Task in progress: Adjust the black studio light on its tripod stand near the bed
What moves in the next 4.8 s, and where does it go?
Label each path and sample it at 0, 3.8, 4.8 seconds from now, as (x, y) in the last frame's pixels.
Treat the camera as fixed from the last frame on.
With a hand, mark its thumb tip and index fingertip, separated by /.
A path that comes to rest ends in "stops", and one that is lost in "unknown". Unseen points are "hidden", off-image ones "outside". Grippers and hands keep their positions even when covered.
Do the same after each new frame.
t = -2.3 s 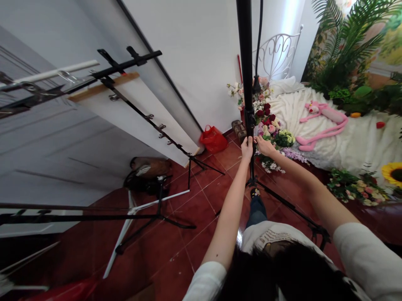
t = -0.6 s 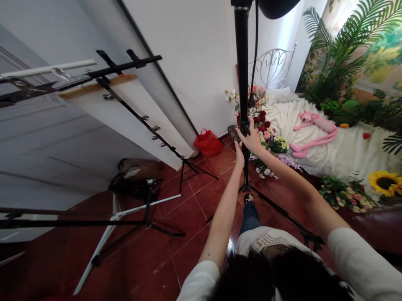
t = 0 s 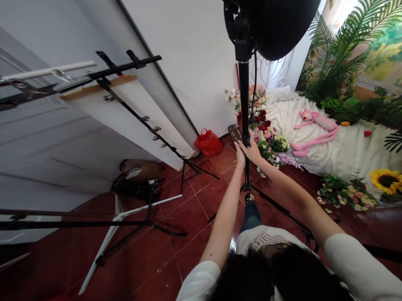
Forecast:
black studio light with dome reflector on tripod stand: (245, 117) (246, 125) (252, 154)
black studio light with red label on tripod stand: (380, 253) (380, 253) outside
left hand: (234, 141)/(245, 140) (244, 146)/(245, 141) outside
right hand: (239, 141)/(245, 130) (302, 203)/(297, 200) outside

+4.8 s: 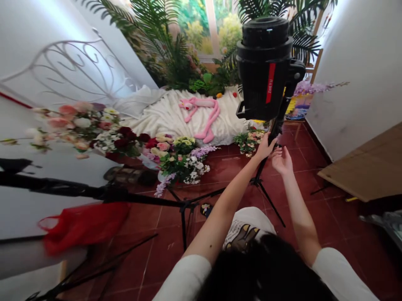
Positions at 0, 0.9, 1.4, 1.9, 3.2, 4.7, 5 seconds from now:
black studio light with red label on tripod stand: (278, 120) (278, 121) (278, 119) (274, 128) (275, 114) (285, 103) (284, 103)
right hand: (281, 146)/(279, 148) (279, 151)/(279, 148) (265, 146)/(271, 140) (264, 144)/(266, 140) (263, 143)/(266, 137) (279, 143)/(276, 152) (276, 144)/(276, 151)

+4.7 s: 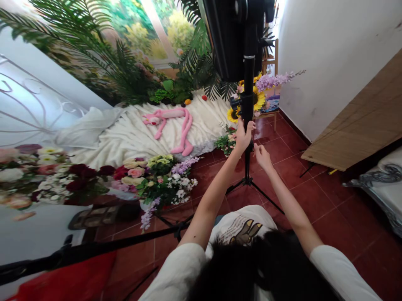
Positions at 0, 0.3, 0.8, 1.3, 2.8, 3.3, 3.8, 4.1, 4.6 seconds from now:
black studio light with dome reflector on tripod stand: (69, 255) (69, 255) (69, 255) (69, 255) outside outside outside outside outside
black studio light with red label on tripod stand: (247, 105) (247, 105) (247, 106) (248, 101) (232, 170) stops
left hand: (251, 121)/(250, 117) (251, 138)/(250, 133) (244, 157)/(242, 151) (219, 184)/(221, 182) (56, 250)/(54, 256) (55, 251)/(53, 256) (56, 252)/(52, 257) (49, 257)/(51, 257) (24, 269)/(26, 266)
right hand: (254, 144)/(254, 152) (252, 146)/(254, 151) (254, 144)/(255, 152) (256, 140)/(255, 155) (32, 253)/(46, 256) (38, 257)/(22, 262) (64, 242)/(62, 241) (80, 233)/(79, 232) (60, 277)/(40, 267)

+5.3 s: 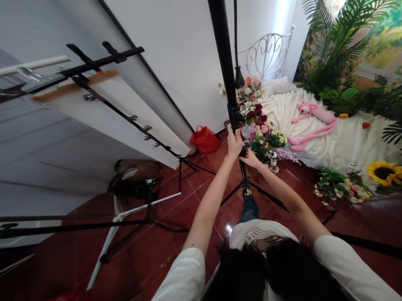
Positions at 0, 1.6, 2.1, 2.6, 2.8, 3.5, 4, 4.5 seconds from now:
black studio light with dome reflector on tripod stand: (234, 113) (234, 110) (235, 111) (233, 113) (234, 116) (262, 165) stops
black studio light with red label on tripod stand: (371, 244) (371, 244) (371, 244) (371, 244) (371, 244) (371, 244) outside outside
left hand: (238, 129)/(239, 125) (238, 127)/(240, 126) (238, 128)/(240, 124) (240, 127)/(240, 122) (242, 136)/(239, 130) (356, 193)/(352, 185) outside outside
right hand: (235, 157)/(240, 145) (249, 142)/(240, 146) (245, 138)/(244, 146) unknown

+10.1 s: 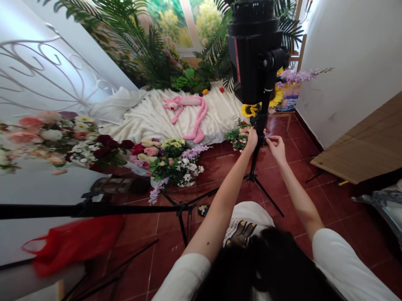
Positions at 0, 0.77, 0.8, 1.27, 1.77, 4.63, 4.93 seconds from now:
black studio light with dome reflector on tripod stand: (91, 209) (91, 209) (91, 209) (91, 209) (91, 209) outside outside
right hand: (267, 138)/(270, 139) (264, 145)/(269, 140) (265, 145)/(269, 140) (266, 143)/(270, 139) (264, 141)/(269, 138) (99, 189)/(87, 196) (77, 197)/(68, 196)

